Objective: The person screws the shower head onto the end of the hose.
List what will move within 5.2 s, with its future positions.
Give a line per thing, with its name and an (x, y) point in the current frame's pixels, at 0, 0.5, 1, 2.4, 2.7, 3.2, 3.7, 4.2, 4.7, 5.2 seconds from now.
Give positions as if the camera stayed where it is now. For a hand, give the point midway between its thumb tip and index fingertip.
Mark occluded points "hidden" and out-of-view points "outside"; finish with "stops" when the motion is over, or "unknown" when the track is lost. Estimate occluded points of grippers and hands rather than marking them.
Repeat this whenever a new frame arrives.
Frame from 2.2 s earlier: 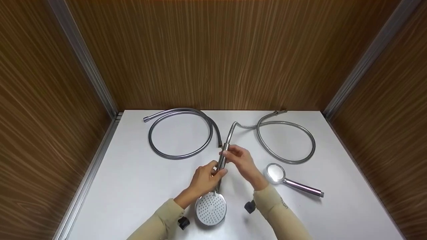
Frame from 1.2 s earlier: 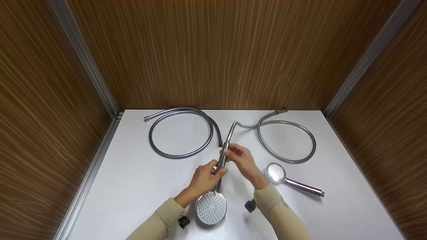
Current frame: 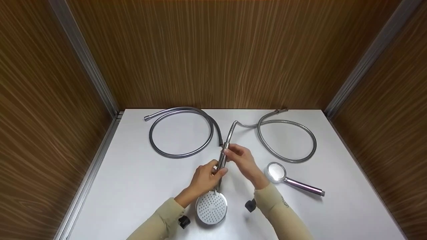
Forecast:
left hand: (228, 167) (228, 168) (228, 170) (226, 175) (227, 175) (227, 176) (226, 179) (226, 180) (225, 178) (224, 174)
right hand: (227, 149) (227, 149) (226, 151) (227, 157) (229, 158) (229, 160) (230, 163) (229, 163) (233, 162) (232, 161)

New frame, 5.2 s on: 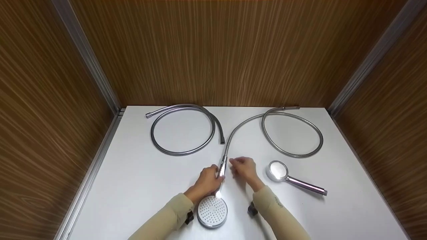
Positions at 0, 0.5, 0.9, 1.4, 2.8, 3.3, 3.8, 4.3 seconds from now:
left hand: (226, 172) (219, 157) (214, 149) (218, 141) (219, 136) (219, 137) (226, 139) (228, 140)
right hand: (234, 159) (237, 159) (239, 157) (253, 155) (300, 174) (301, 175) (298, 173) (295, 173)

